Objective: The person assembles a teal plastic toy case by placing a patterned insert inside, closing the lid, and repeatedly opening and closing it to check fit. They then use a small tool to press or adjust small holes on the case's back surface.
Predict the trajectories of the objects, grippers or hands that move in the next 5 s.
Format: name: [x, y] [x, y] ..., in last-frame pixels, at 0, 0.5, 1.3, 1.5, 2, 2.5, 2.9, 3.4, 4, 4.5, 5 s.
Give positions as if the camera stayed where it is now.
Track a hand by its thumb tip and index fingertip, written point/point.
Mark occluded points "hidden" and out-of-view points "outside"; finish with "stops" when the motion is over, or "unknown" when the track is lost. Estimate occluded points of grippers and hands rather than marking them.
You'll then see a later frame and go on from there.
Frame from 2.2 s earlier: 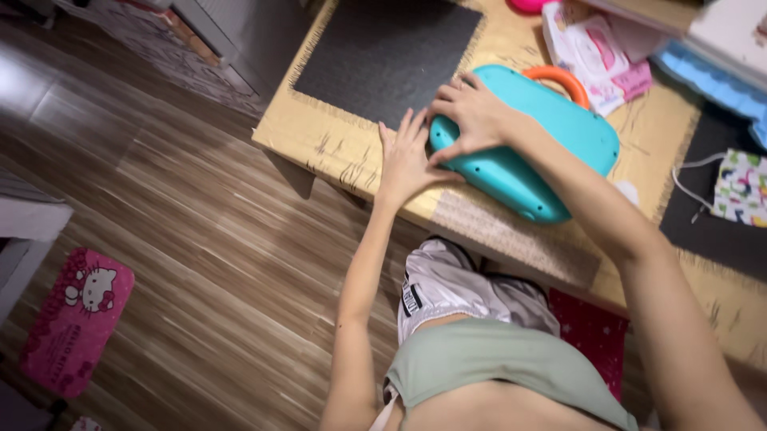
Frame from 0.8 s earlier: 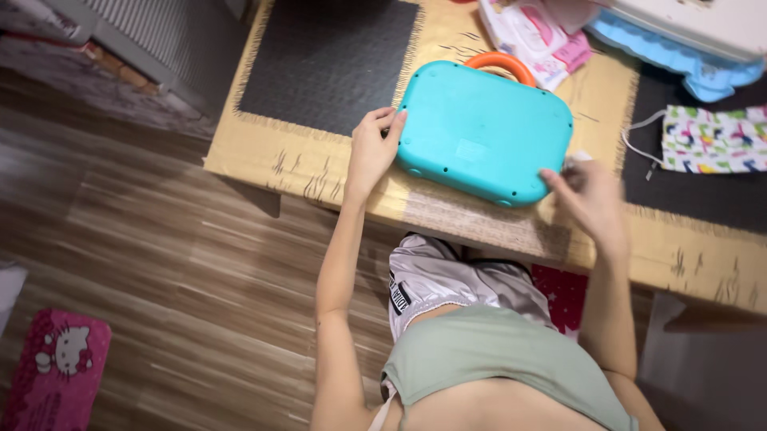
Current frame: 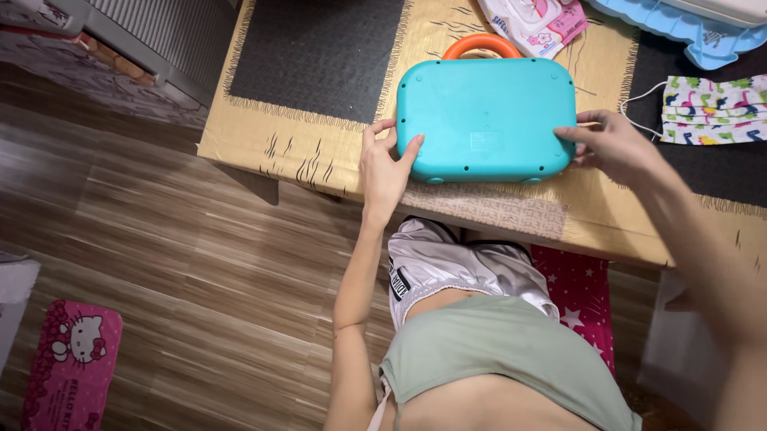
teal plastic back cover: [485, 119] [489, 127] [492, 120] [494, 120] [495, 112] [498, 117] [520, 74] [674, 44] [653, 85] [660, 82] [660, 82]
left hand: [423, 139]/[409, 127] [420, 136]/[403, 113] [405, 155]/[408, 121] [406, 158]/[407, 124] [406, 159]/[407, 130] [406, 159]/[404, 120] [406, 155]/[405, 117] [430, 129]/[428, 95] [466, 121]/[451, 98] [477, 128]/[449, 98] [477, 128]/[449, 105]
right hand: [561, 132]/[570, 128] [514, 185]/[527, 125] [481, 174]/[489, 130] [484, 168]/[495, 129] [486, 160]/[492, 124] [574, 161]/[565, 114] [590, 115]/[594, 88] [717, 61]/[713, 53] [699, 125]/[707, 120] [544, 142]/[566, 145] [549, 137]/[570, 141]

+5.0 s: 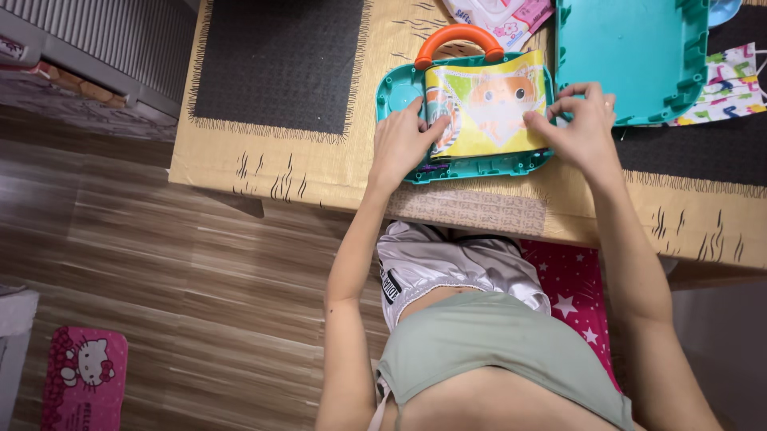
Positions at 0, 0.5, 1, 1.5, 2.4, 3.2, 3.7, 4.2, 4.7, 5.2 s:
left hand: [449, 122]/[418, 99] [447, 120]/[422, 103] [509, 152]/[503, 149] [510, 157]/[507, 152] [513, 161]/[512, 158] [453, 167]/[443, 127] stops
right hand: [526, 121]/[549, 122] [530, 120]/[544, 93] [526, 120]/[541, 83] [526, 130]/[535, 88] [521, 129]/[536, 87] [522, 135]/[537, 113] [533, 144]/[538, 117] [533, 97]/[537, 69] [525, 98]/[533, 82] [521, 84]/[526, 66]

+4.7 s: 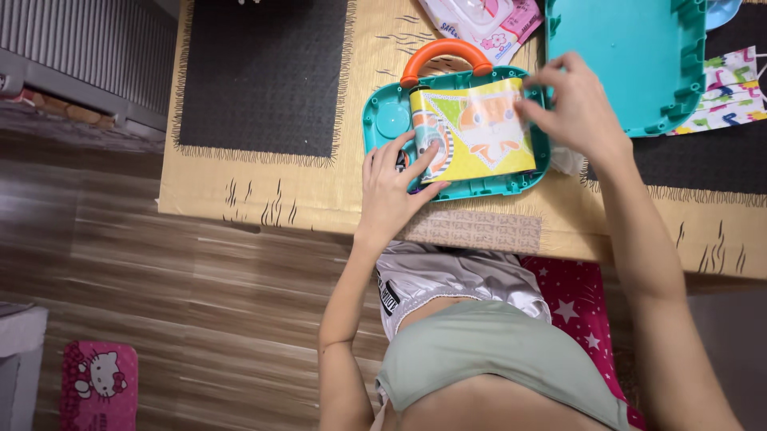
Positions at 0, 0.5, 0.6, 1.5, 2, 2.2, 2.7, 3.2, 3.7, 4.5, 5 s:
teal toy case with orange handle: [457, 134] [452, 131] [451, 134] [450, 142] [453, 143] [452, 143] [450, 149] [444, 154] [450, 157] stops
teal plastic back cover: [626, 63] [626, 63] [626, 63] [626, 63] [626, 63] [626, 63] [626, 63] [626, 63] [635, 54] [675, 30] [637, 39]
yellow animal-patterned insert: [472, 131] [470, 128] [471, 131] [469, 136] [470, 135] [469, 134] [468, 138] [463, 147] stops
left hand: [446, 186]/[436, 146] [445, 183]/[436, 144] [444, 184]/[436, 145] [441, 189]/[429, 148] [430, 188]/[422, 152] [428, 187]/[424, 156] [414, 188]/[402, 158] [410, 195]/[410, 167] [364, 185]/[363, 154] [352, 169]/[348, 141] [302, 119]/[361, 83]
right hand: [518, 110]/[526, 91] [514, 93]/[519, 73] [524, 89]/[529, 72] [547, 133]/[526, 114] [553, 179]/[521, 157] [555, 179]/[526, 155] [558, 181]/[530, 156] [570, 175]/[548, 156] [691, 89]/[720, 73] [744, 56]/[745, 43] [683, 68]/[715, 46]

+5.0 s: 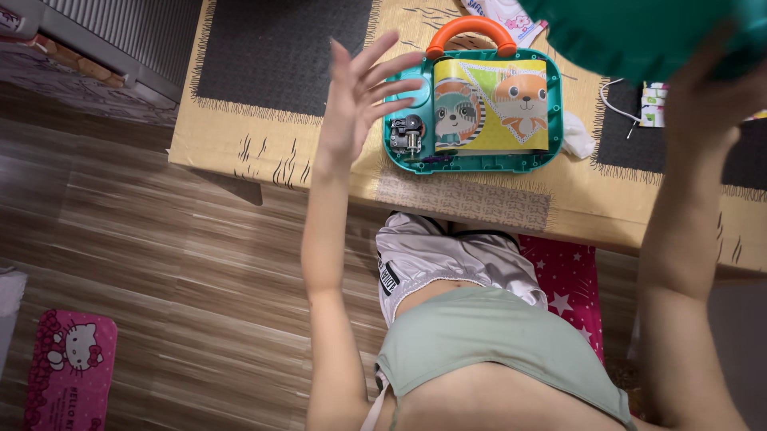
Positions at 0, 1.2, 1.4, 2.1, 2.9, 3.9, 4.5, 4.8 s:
teal toy case with orange handle: [473, 111] [473, 111] [481, 114] [475, 115] [479, 90] [469, 116] [486, 97] [475, 100]
teal plastic back cover: [647, 24] [484, 100] [480, 105] [476, 110] [458, 96] hidden hidden hidden
yellow animal-patterned insert: [490, 105] hidden hidden hidden [487, 100] [453, 110] stops
left hand: [343, 56]/[397, 38] [405, 76]/[389, 66] [405, 79]/[389, 70] [407, 79]/[378, 75] [373, 87]/[405, 49] [388, 133]/[404, 72] [406, 77]/[405, 68] [402, 79]/[402, 71]
right hand: [689, 49]/[719, 26] [555, 129]/[562, 110] [550, 125]/[563, 108] [544, 124]/[557, 111] [483, 181]/[506, 167] [536, 106]/[591, 32] [561, 84]/[573, 69] [542, 112]/[573, 79]

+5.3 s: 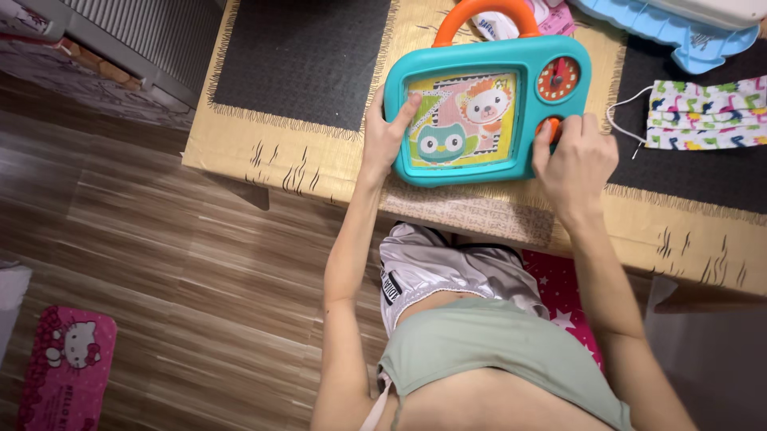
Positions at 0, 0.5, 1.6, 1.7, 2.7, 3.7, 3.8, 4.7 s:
teal toy case with orange handle: [485, 111] [483, 111] [489, 112] [497, 107] [496, 89] [477, 141] [473, 145] [460, 128]
teal plastic back cover: hidden hidden hidden [498, 92] [496, 64] [477, 124] [474, 132] [461, 120]
left hand: [417, 96]/[411, 84] [414, 94]/[412, 85] [417, 98]/[411, 79] [421, 108]/[406, 70] [425, 110]/[404, 49] [422, 160]/[434, 132] [420, 169]/[435, 146] [384, 150]/[409, 122]
right hand: [549, 128]/[563, 136] [566, 143]/[551, 125] [557, 125]/[588, 72] [550, 135]/[577, 72] [541, 125]/[585, 50] [519, 188]/[534, 152] [516, 203]/[520, 167] [524, 159]/[528, 110]

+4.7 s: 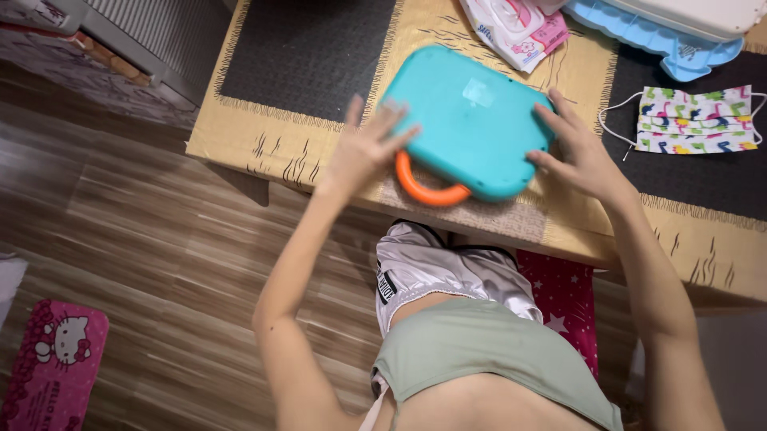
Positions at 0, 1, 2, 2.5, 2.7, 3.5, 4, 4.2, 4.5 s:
teal toy case with orange handle: [467, 128] [480, 145] [493, 150] stops
teal plastic back cover: [469, 120] [480, 142] [493, 151] stops
colorful patterned face mask: [695, 120] [695, 120] [695, 120] [695, 120] [695, 120] [695, 120] [707, 130] stops
small black screwdriver: [628, 150] [628, 150] [628, 150] [628, 150] [628, 150] [628, 150] [642, 183] [642, 199] [635, 195]
left hand: [391, 148]/[418, 121] [525, 95]/[528, 77] [653, 67]/[663, 66] [631, 70]/[634, 63] [607, 87]/[617, 70] [553, 169]/[564, 154] [534, 191]/[536, 181] [536, 210]/[536, 201] [535, 219]/[536, 212]
right hand: [528, 161]/[533, 114] [460, 259]/[445, 228] [697, 76]/[708, 67] [682, 81]/[682, 77] [697, 68]/[694, 59] [575, 184]/[568, 179] [643, 192]/[665, 165] [645, 220]/[657, 197] [630, 216]/[639, 206]

